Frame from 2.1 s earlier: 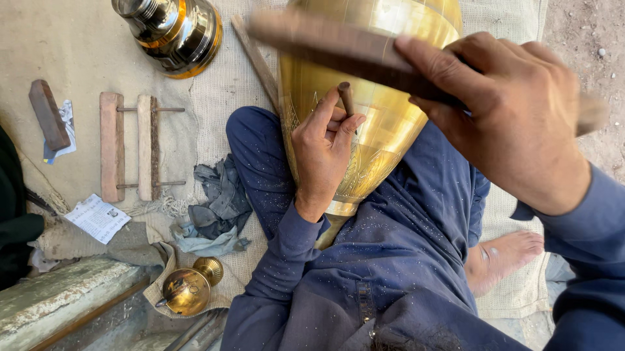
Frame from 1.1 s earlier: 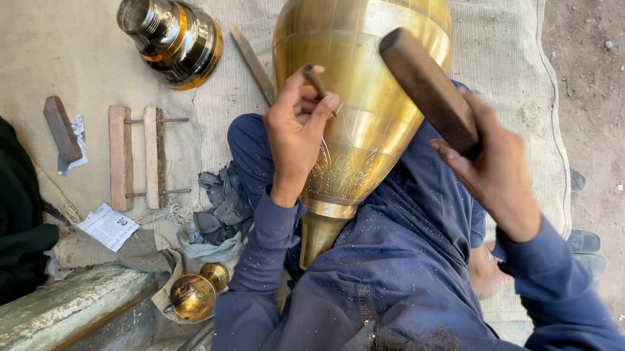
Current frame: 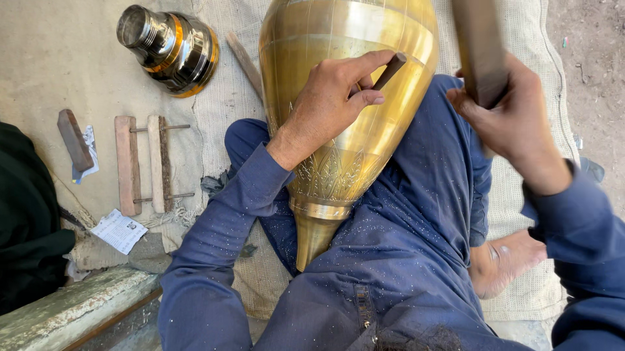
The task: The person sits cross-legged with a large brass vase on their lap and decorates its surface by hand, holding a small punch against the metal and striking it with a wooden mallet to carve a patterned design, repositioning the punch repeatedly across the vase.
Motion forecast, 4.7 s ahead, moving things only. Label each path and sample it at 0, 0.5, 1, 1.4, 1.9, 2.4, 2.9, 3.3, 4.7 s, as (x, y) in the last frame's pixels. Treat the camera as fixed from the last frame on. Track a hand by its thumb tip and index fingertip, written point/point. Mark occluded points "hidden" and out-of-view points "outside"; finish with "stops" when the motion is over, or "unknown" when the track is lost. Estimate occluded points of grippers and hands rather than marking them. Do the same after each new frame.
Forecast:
wooden mallet: (481, 63) (450, 70) (482, 63) (482, 63) (488, 66) (461, 82) (484, 78) (497, 82) (471, 104)
small metal punch: (385, 77) (387, 82) (388, 87) (388, 90) (390, 94) (391, 96) (392, 100) (391, 104) (388, 112)
left hand: (383, 97)/(395, 51) (385, 101)/(398, 57) (387, 108)/(400, 61) (386, 110)/(401, 68) (387, 113)/(401, 70) (388, 115)/(405, 74) (387, 120)/(404, 83) (384, 126)/(403, 85) (380, 131)/(401, 92)
right hand: (450, 97)/(475, 78) (451, 101)/(475, 89) (452, 103)/(479, 96) (453, 105)/(480, 97) (461, 103)/(484, 95) (461, 111)/(481, 107) (460, 118)/(478, 113) (453, 125)/(474, 123) (446, 132)/(468, 127)

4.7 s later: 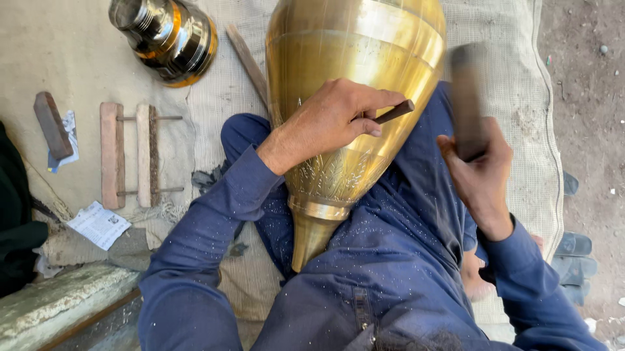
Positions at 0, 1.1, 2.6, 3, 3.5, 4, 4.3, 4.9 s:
wooden mallet: (468, 112) (500, 120) (421, 72) (385, 29) (400, 45) (381, 39) (403, 64) (403, 71)
small metal punch: (390, 115) (385, 126) (321, 89) (329, 85) (333, 88) (332, 92) (334, 96) (336, 101)
left hand: (381, 133)/(404, 96) (377, 140)/(401, 110) (336, 99)/(315, 65) (345, 98)/(324, 63) (347, 100)/(326, 66) (348, 104)/(327, 74) (347, 107)/(327, 77) (346, 110)/(326, 82)
right hand: (443, 138)/(463, 135) (442, 146)/(457, 145) (422, 108)/(422, 40) (400, 73)/(362, 3) (404, 80)/(370, 18) (399, 85)/(368, 34) (396, 86)/(371, 38) (392, 96)/(368, 46)

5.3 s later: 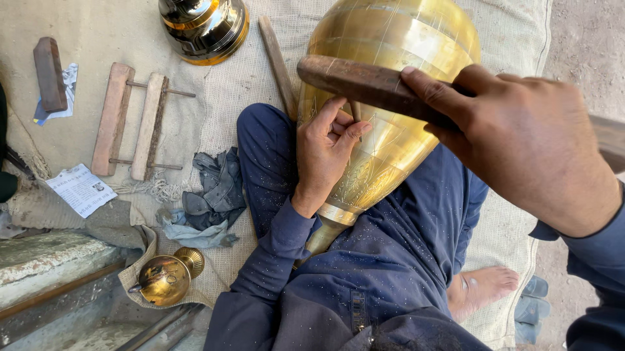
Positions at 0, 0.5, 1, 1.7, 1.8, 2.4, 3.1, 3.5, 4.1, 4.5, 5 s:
wooden mallet: (439, 98) (438, 95) (417, 83) (442, 101) (439, 92) (445, 101) (439, 102) (441, 107) (444, 117) (444, 123) (434, 121)
small metal punch: (356, 113) (354, 116) (356, 117) (355, 115) (355, 114) (358, 115) (357, 118) (357, 120) (358, 125) (359, 128) (359, 133)
left hand: (366, 124)/(354, 93) (365, 126)/(354, 97) (365, 129)/(355, 99) (364, 123)/(354, 92) (363, 124)/(352, 93) (368, 125)/(356, 97) (367, 129)/(355, 99) (367, 131)/(356, 101) (368, 136)/(357, 108) (367, 139)/(357, 112) (369, 142)/(360, 116)
right hand: (423, 119)/(411, 67) (423, 125)/(412, 66) (424, 132)/(412, 74) (433, 127)/(417, 66) (427, 126)/(418, 61) (429, 130)/(420, 73) (432, 131)/(424, 74) (434, 136)/(424, 77) (430, 144)/(418, 88) (431, 146)/(421, 93) (429, 152)/(423, 97)

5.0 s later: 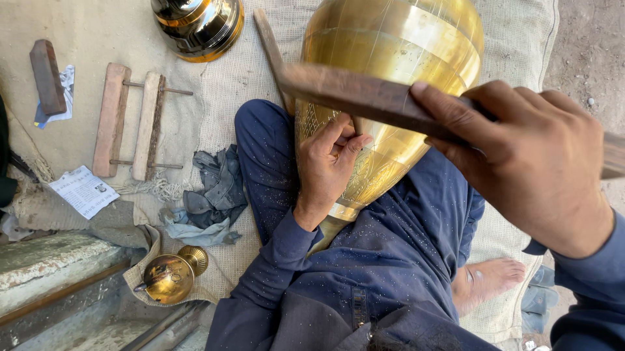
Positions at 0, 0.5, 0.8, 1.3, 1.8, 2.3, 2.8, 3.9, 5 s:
wooden mallet: (435, 113) (418, 97) (454, 100) (438, 68) (434, 78) (416, 69) (435, 88) (432, 90) (422, 92)
small metal punch: (358, 127) (360, 128) (333, 109) (343, 100) (347, 103) (346, 104) (349, 109) (350, 116) (350, 120)
left hand: (369, 135)/(359, 109) (369, 138)/(361, 114) (351, 120)/(338, 98) (354, 112)/(342, 81) (360, 113)/(344, 81) (359, 116)/(344, 86) (359, 120)/(344, 90) (361, 125)/(348, 94) (360, 133)/(349, 105)
right hand: (430, 145)/(422, 88) (437, 151)/(427, 93) (449, 128)/(451, 65) (435, 99)/(421, 30) (412, 98)/(391, 38) (416, 106)/(397, 49) (416, 109)/(399, 57) (416, 117)/(398, 59) (416, 133)/(399, 76)

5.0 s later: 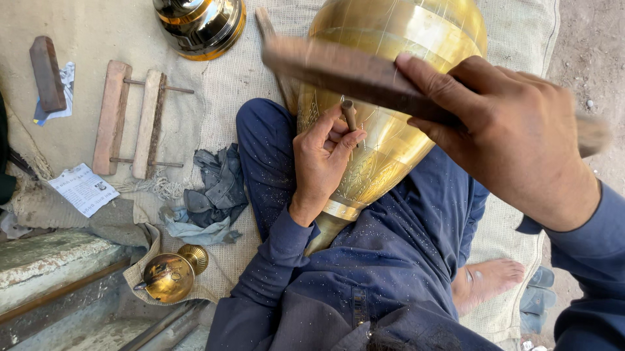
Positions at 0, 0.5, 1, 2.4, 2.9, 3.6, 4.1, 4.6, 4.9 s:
wooden mallet: (425, 93) (431, 109) (439, 115) (458, 125) (484, 83) (496, 51) (504, 42) (487, 71) (482, 61)
small metal punch: (352, 120) (353, 124) (354, 128) (331, 124) (361, 87) (367, 85) (362, 88) stops
left hand: (362, 132)/(350, 105) (363, 134)/(351, 105) (363, 137)/(352, 108) (348, 132)/(339, 121) (371, 100)/(360, 64) (377, 101)/(366, 64) (373, 103)/(363, 68) (373, 105)/(363, 72) (373, 108)/(364, 73)
right hand: (418, 133)/(402, 76) (421, 135)/(407, 74) (425, 144)/(410, 83) (461, 158)/(467, 91) (475, 108)/(482, 42) (496, 84)/(488, 10) (500, 90)/(485, 26) (495, 105)/(480, 38) (495, 115)/(479, 45)

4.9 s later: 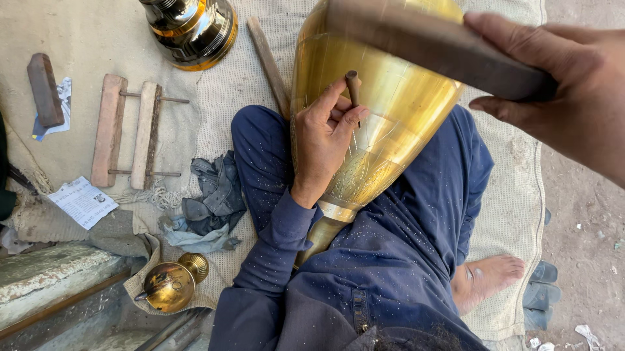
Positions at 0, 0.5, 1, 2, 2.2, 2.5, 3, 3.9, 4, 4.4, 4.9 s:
wooden mallet: (469, 60) (468, 83) (462, 79) (462, 104) (461, 99) (456, 92) (454, 80) (450, 116) (445, 111) (455, 120) (449, 133)
small metal punch: (354, 95) (355, 98) (356, 102) (356, 108) (354, 108) (356, 109) (355, 112) (357, 121) (356, 124) (357, 128) (358, 134)
left hand: (366, 110)/(355, 77) (367, 112)/(354, 78) (367, 114)/(356, 81) (366, 119)/(352, 88) (366, 121)/(354, 90) (366, 122)/(352, 92) (366, 125)/(354, 95) (365, 132)/(354, 102) (365, 133)/(354, 103) (366, 135)/(356, 109) (366, 140)/(359, 122)
right hand: (485, 112)/(465, 44) (479, 117)/(462, 46) (475, 124)/(467, 48) (472, 142)/(458, 73) (473, 138)/(466, 64) (472, 141)/(468, 65) (473, 145)/(463, 73) (472, 152)/(461, 88) (470, 154)/(464, 86) (467, 159)/(460, 93) (465, 181)/(460, 115)

